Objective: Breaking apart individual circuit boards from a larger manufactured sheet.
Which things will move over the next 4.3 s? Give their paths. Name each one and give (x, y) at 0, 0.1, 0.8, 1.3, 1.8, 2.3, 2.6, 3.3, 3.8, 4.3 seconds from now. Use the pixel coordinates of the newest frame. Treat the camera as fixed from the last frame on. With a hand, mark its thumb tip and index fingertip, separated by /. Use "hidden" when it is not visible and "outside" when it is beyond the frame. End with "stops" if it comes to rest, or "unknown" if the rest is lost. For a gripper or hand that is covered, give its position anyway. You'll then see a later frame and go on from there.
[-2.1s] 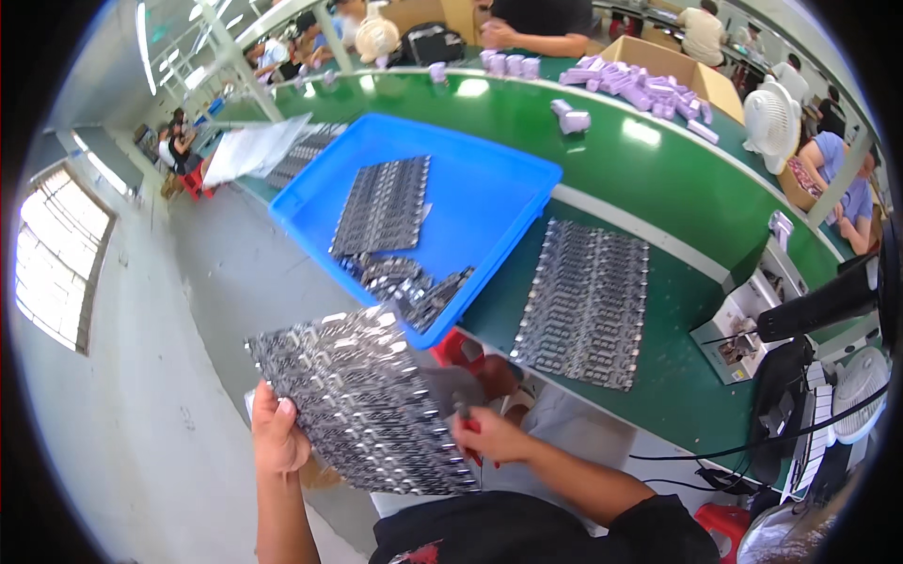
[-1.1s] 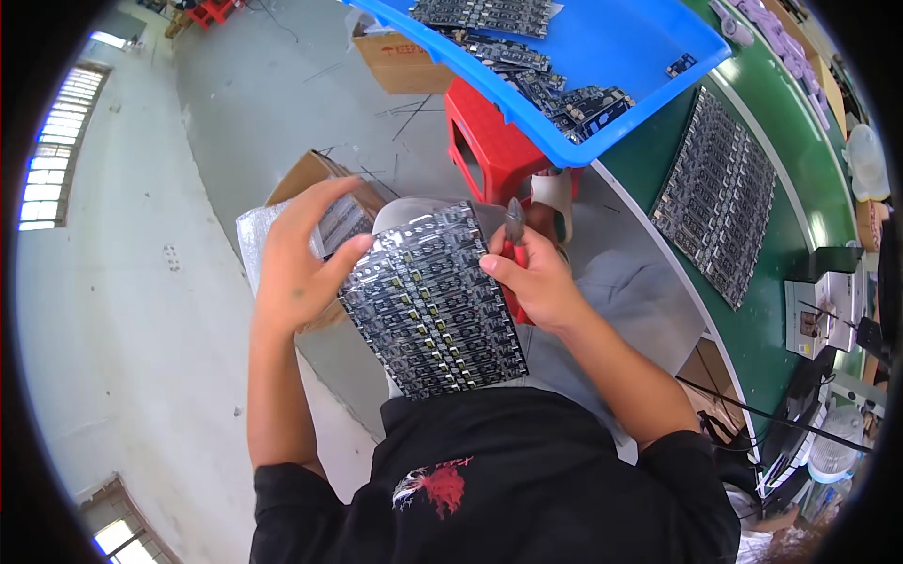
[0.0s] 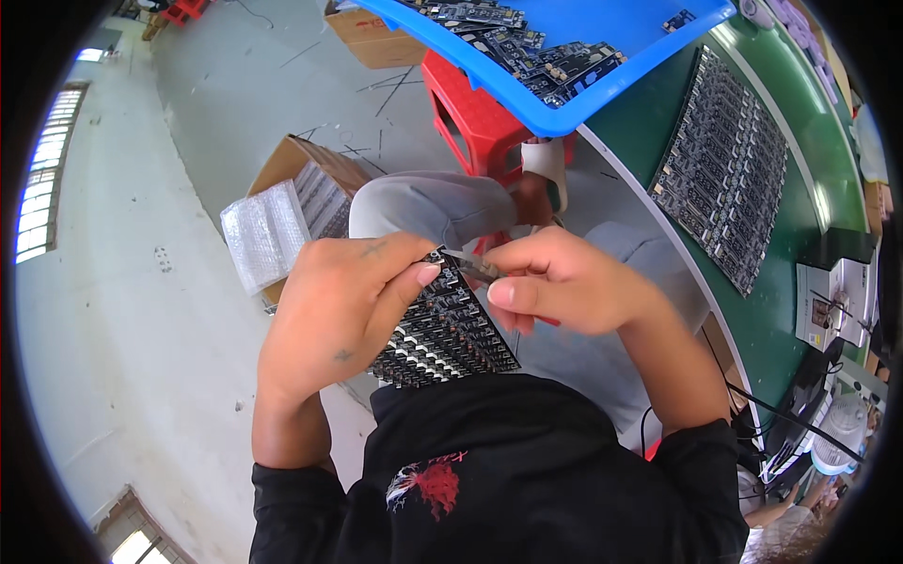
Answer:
red-handled cutting pliers: (487, 274) (492, 278) (493, 283) (503, 301) (509, 302) (498, 304) (498, 307) (509, 320) (507, 326) (508, 333)
circuit board sheet with edge rails: (435, 327) (433, 324) (430, 322) (431, 321) (429, 317) (427, 317) (423, 317) (419, 314) (416, 309) (412, 309)
left hand: (430, 268)/(424, 261) (427, 264)/(420, 258) (420, 265)/(415, 255) (417, 260)/(415, 252) (413, 258)/(412, 250) (409, 255)/(406, 249) (405, 256)/(402, 250) (391, 245)/(392, 245) (380, 239)/(383, 241) (371, 232)/(377, 237)
right hand: (491, 295)/(505, 322) (490, 297)/(492, 307) (495, 303)/(500, 316) (501, 310)/(523, 333) (505, 319)/(492, 309) (500, 319)/(497, 324) (502, 321)/(511, 336) (509, 332)/(508, 337) (510, 335)/(526, 350) (513, 339)/(523, 354)

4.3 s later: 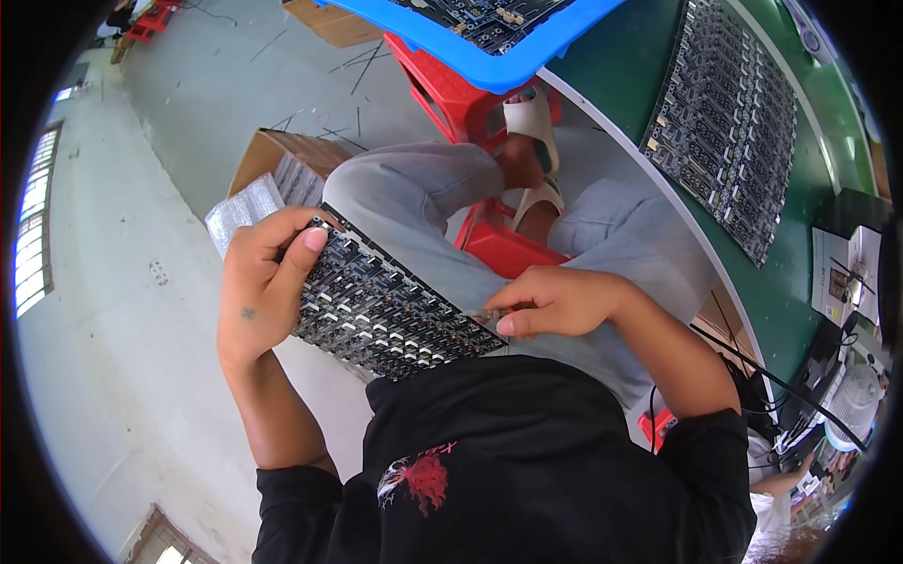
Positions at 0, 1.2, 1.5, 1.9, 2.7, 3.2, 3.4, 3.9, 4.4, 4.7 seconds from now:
red-handled cutting pliers: (494, 316) (498, 322) (508, 331) (500, 327) (505, 330) (510, 326) (507, 325) (520, 334) (477, 228) (445, 214)
circuit board sheet with edge rails: (378, 306) (365, 307) (362, 308) (356, 310) (352, 310) (350, 311) (350, 311) (351, 313) (256, 191) (362, 202)
left hand: (322, 230)/(332, 232) (286, 226)/(300, 230) (281, 227)/(295, 232) (271, 232)/(285, 238) (263, 234)/(279, 241) (261, 238)/(275, 244) (260, 238)/(275, 244) (258, 239)/(273, 245) (210, 260)/(227, 227) (285, 286)/(305, 257)
right hand: (498, 324)/(513, 337) (499, 330)/(524, 341) (497, 328)/(526, 351) (501, 333)/(526, 344) (509, 342)/(531, 350) (512, 343)/(519, 335) (509, 340)/(513, 332) (512, 329)/(508, 360) (445, 237)/(446, 227) (397, 195)/(393, 171)

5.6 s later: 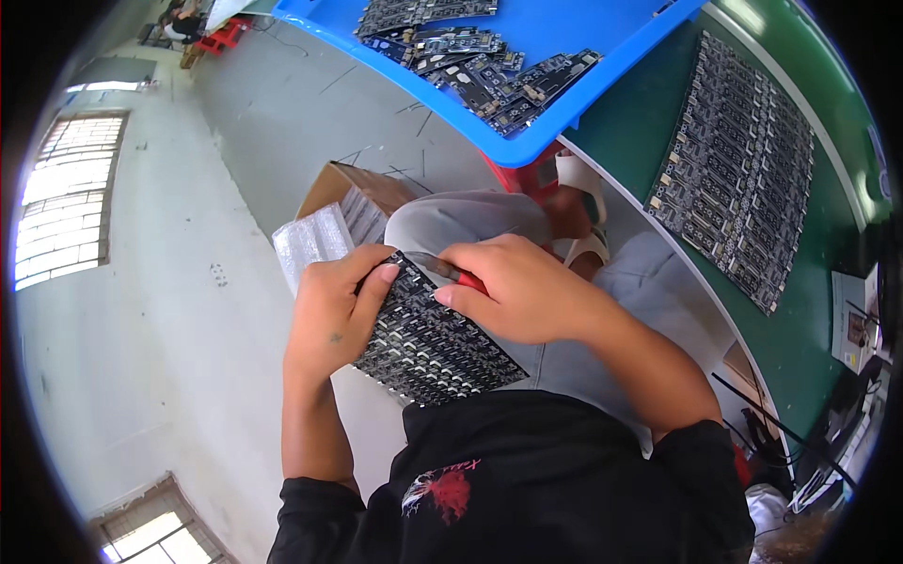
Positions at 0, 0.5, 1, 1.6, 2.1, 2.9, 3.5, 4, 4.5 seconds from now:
red-handled cutting pliers: (461, 276) (458, 282) (463, 288) (464, 293) (471, 307) (475, 310) (492, 324) (496, 328) (493, 334)
circuit board sheet with edge rails: (427, 338) (431, 344) (430, 343) (425, 343) (422, 342) (416, 342) (413, 342) stops
left hand: (390, 267)/(392, 261) (400, 278)/(401, 270) (395, 282)/(397, 275) (390, 277)/(393, 274) (384, 277)/(387, 274) (374, 276)/(379, 273) (361, 275)/(368, 276) (355, 270)/(363, 274) (355, 270)/(364, 272)
right hand: (446, 296)/(453, 271) (451, 301)/(464, 303) (462, 312)/(455, 297) (465, 309)/(475, 317) (467, 317)/(477, 324) (478, 320)/(506, 342) (475, 322)/(505, 348) (484, 331)/(507, 351) (494, 343)/(513, 357)

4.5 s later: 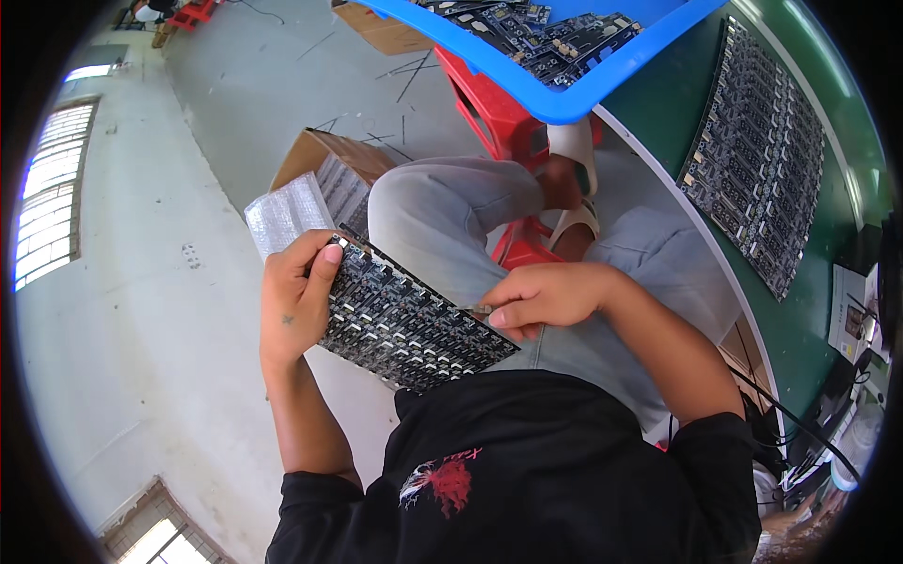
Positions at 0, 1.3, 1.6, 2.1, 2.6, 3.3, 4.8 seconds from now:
red-handled cutting pliers: (491, 312) (512, 329) (516, 332) (534, 347) (539, 351) (555, 329) hidden
circuit board sheet with edge rails: (399, 320) (401, 320) (401, 318) (399, 320) (397, 320) (358, 326) (810, 145)
left hand: (336, 244)/(346, 246) (326, 244)/(340, 249) (325, 241)/(337, 248) (321, 245)/(333, 249) (314, 246)/(328, 253) (255, 260)/(272, 260) (720, 118)/(703, 71)
right hand: (493, 322)/(511, 336) (516, 340)/(523, 353) (518, 340)/(543, 358) (523, 343)/(548, 368) (531, 347)/(557, 371) (545, 324)/(529, 347) (500, 248)/(510, 238)

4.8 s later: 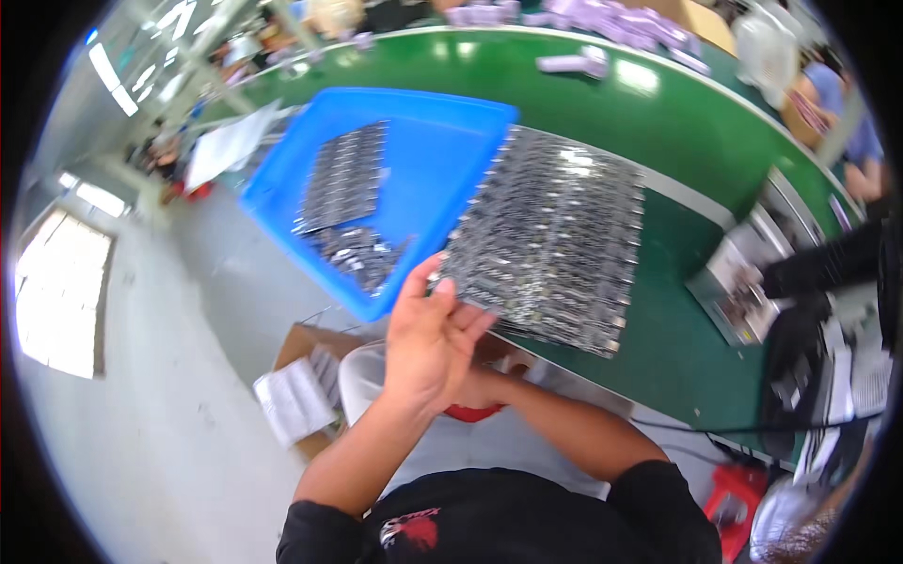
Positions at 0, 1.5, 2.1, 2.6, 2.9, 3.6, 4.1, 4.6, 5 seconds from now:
red-handled cutting pliers: hidden (439, 392) (434, 384) (446, 418) (559, 369) (669, 336) stops
circuit board sheet with edge rails: (543, 237) (568, 250) stops
trimmed circuit board sheet: (343, 176) (343, 176) (343, 176) (343, 176) (349, 169) (289, 152) (336, 376) (382, 404) (375, 389)
left hand: (436, 283)/(438, 255) (492, 277)/(465, 213) (515, 237)/(479, 198) (320, 163)/(292, 151) (323, 180)/(288, 169) (241, 168)/(255, 161) (284, 412)/(298, 374) (320, 411)/(347, 367) (311, 383)/(340, 345)
right hand: (433, 398)/(441, 389) (433, 398)/(442, 389) (439, 402)/(449, 392) (453, 423)/(454, 413) (546, 382)/(550, 339) (609, 328)/(638, 292) (362, 398)/(359, 390) (408, 403)/(391, 401) (400, 386)/(371, 378)

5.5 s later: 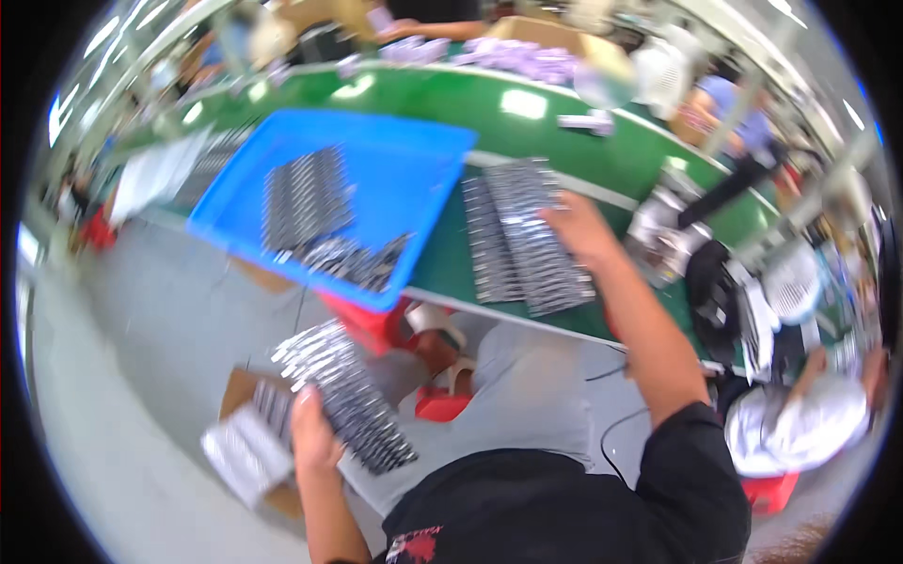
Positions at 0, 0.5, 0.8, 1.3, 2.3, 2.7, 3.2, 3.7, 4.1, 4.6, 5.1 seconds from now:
trimmed circuit board sheet: (346, 395) (423, 411) (453, 429) (450, 428) (451, 442) (447, 435) (443, 437) (451, 437) (455, 437) (438, 438) (430, 442)
bunch of small circuit boards: hidden hidden (463, 376) (461, 387) (459, 418) (370, 218) (366, 241) stops
bunch of small circuit boards: hidden hidden hidden hidden hidden hidden hidden (453, 396) (448, 404) (444, 394) (440, 356)
left hand: (310, 383)/(327, 371) (410, 400)/(412, 389) (437, 406)/(437, 403) (443, 408)/(439, 404) (441, 427)/(434, 425) (431, 417)/(437, 418) (427, 415)/(426, 415) (433, 427)/(432, 428) (440, 429)/(438, 427) (425, 423)/(423, 423) (423, 426)/(423, 427)
right hand: (544, 212)/(544, 206) (405, 377)/(423, 367) (423, 348)/(450, 380) (440, 411)/(455, 393) (442, 429)/(454, 416) (354, 227)/(363, 230) (428, 418)/(453, 407) (443, 412)/(444, 412) (439, 423)/(455, 425) (432, 414)/(437, 410) (418, 357)/(426, 374)

